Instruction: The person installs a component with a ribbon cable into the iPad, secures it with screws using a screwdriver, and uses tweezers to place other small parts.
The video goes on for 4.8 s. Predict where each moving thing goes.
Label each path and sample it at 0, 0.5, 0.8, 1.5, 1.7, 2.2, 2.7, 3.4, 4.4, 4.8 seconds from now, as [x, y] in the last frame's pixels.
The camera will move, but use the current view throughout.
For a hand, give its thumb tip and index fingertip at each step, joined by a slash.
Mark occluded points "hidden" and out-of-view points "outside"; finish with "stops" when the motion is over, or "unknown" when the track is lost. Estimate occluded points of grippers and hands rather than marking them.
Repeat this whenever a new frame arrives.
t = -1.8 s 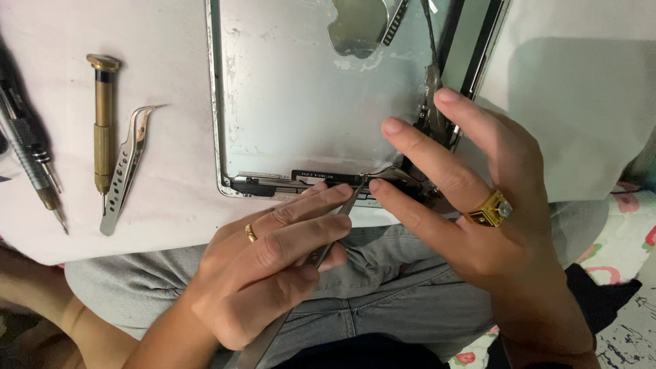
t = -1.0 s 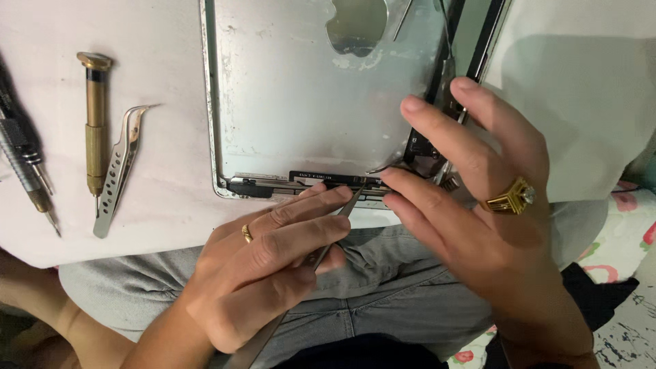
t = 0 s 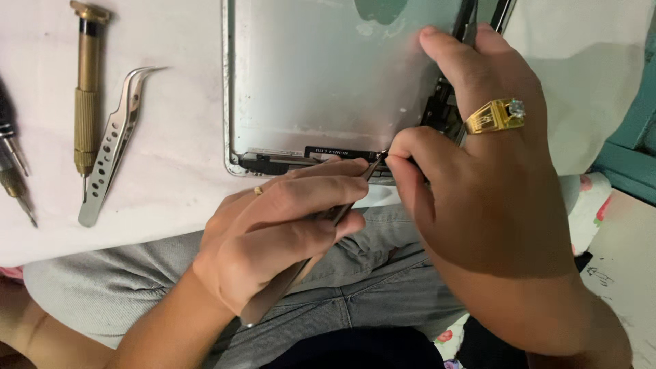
straight steel tweezers: [316, 238] [308, 236] [301, 238] [307, 234] [309, 235] [330, 236] [340, 239] [340, 239] [334, 238] [331, 237]
component with foil-wrapped cable: hidden hidden hidden [444, 74] [436, 81] [438, 87] [474, 59] [474, 60] [451, 60] [452, 68]
left hand: [355, 227]/[323, 240] [344, 225]/[311, 230] [339, 226]/[306, 232] [350, 226]/[317, 238] [356, 232]/[318, 229] [356, 224]/[336, 231] [366, 226]/[338, 249] [357, 232]/[345, 239] [328, 234]/[361, 200] [351, 233]/[353, 222]
right hand: [403, 130]/[419, 158] [405, 138]/[426, 194] [406, 137]/[424, 181] [403, 164]/[410, 123] [398, 167]/[413, 121] [403, 165]/[412, 127] [413, 174]/[387, 148] [404, 175]/[412, 126] [393, 165]/[390, 140] [391, 161]/[398, 131]

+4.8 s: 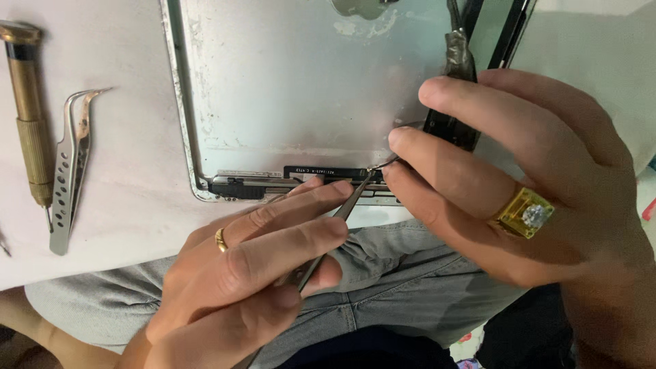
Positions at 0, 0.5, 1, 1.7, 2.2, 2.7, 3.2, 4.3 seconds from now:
straight steel tweezers: [305, 270] [306, 274] [305, 279] [315, 276] [315, 278] [321, 284] [315, 282] [295, 272]
component with foil-wrapped cable: [459, 55] [462, 51] [465, 52] [465, 56] [466, 55] [476, 63] [472, 65] [509, 67]
left hand: [330, 262]/[330, 253] [306, 263]/[318, 280] [312, 265]/[311, 289] [314, 260]/[345, 228] [350, 261]/[339, 251] [333, 280]/[348, 235] [325, 255]/[344, 240] [327, 284]/[280, 299]
right hand: [388, 169]/[392, 136] [399, 175]/[399, 141] [398, 185]/[399, 143] [404, 201]/[399, 151] [411, 203]/[404, 150] [411, 205]/[398, 160] [417, 202]/[386, 170] [396, 207]/[401, 167]

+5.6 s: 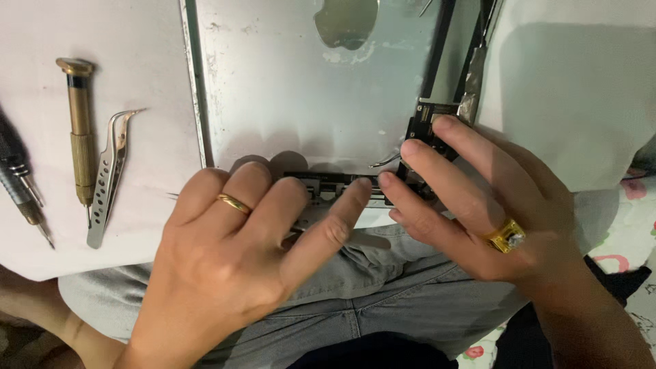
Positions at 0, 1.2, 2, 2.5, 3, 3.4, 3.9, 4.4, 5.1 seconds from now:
straight steel tweezers: hidden [3, 83] [33, 126] stops
component with foil-wrapped cable: [472, 87] [461, 95] [461, 95] [461, 95] [452, 101] [463, 120] [460, 114] [459, 91] [457, 91]
left hand: [306, 181]/[362, 178] outside [174, 77]/[156, 84] [176, 90]/[152, 67] [328, 131]/[317, 121] [400, 177]/[379, 165] [336, 154]/[352, 175] [340, 146]/[371, 150] [414, 198]/[388, 234]
right hand: [389, 208]/[383, 171] [448, 167]/[453, 126] [473, 7]/outside [497, 16]/outside [437, 136]/[443, 48] [437, 161]/[477, 24] [471, 173]/[460, 63] [438, 208]/[433, 126] [436, 167]/[420, 148]

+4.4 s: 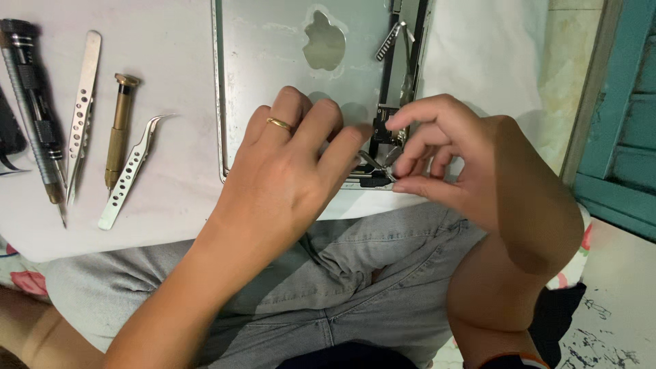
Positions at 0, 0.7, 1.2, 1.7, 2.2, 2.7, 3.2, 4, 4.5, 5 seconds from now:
component with foil-wrapped cable: [407, 103] [405, 101] [426, 91] [418, 96] stops
left hand: [327, 135]/[349, 136] [379, 168]/[361, 198] [373, 169]/[357, 189] [375, 170]/[378, 173] [373, 174]/[366, 172] [360, 160]/[362, 170] [379, 175]/[362, 174] [362, 169]/[372, 167] [375, 168]/[367, 169] [378, 175]/[367, 174]
right hand: [399, 192]/[392, 127] [395, 158]/[383, 143] [418, 138]/[402, 141] [395, 177]/[399, 165] [386, 182]/[396, 166] [390, 176]/[387, 178] [391, 177]/[393, 177] [394, 173]/[394, 175] [393, 181]/[390, 175] [386, 183]/[396, 178]

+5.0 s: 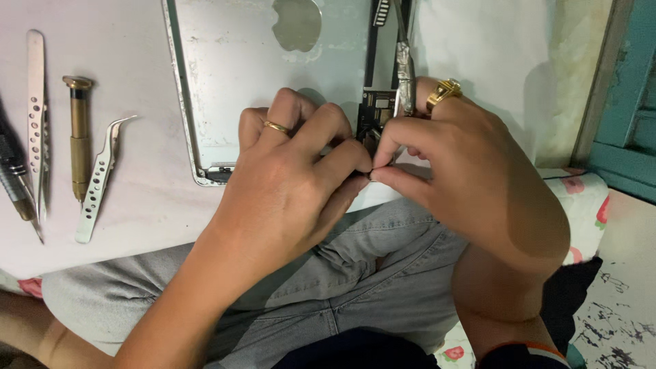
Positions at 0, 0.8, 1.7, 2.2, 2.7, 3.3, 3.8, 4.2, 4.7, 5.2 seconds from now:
brass screwdriver: [79, 141] [79, 141] [79, 141] [79, 141] [79, 141] [79, 141] [79, 141] [82, 123] outside outside
component with foil-wrapped cable: [405, 74] [405, 74] [427, 81] [428, 83] [434, 82] [442, 86] [432, 102] stops
left hand: [366, 169]/[353, 168] [352, 160]/[358, 162] [343, 176]/[363, 176] [357, 189]/[367, 182] [351, 201]/[361, 191] [324, 188]/[356, 177] [309, 191]/[328, 182] [29, 165]/[17, 158] outside unknown
right hand: [378, 174]/[389, 168] [378, 167]/[387, 167] [379, 175]/[396, 170] [380, 172]/[394, 187] [377, 176]/[393, 184] [389, 173]/[381, 180] [363, 197]/[362, 181] [360, 184]/[360, 180] [364, 178]/[360, 184] [367, 180]/[360, 187]

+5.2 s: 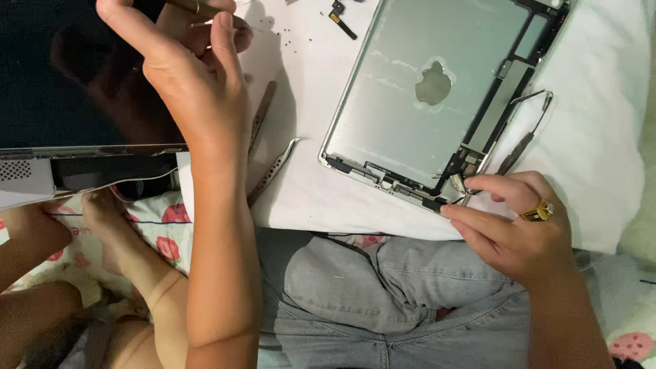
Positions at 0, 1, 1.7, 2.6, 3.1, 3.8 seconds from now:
brass screwdriver: [208, 11] [201, 13] [215, 14] [376, 172] [402, 182] [403, 183]
left hand: [214, 9]/outside [211, 13]/outside [228, 15]/outside [391, 177]/[367, 137] [420, 189]/[405, 154] [425, 189]/[408, 156]
right hand: [451, 207]/[445, 210] [456, 202]/[445, 209] [455, 204]/[445, 209] [433, 217]/[446, 206] [430, 219]/[446, 206] [431, 209]/[448, 207]

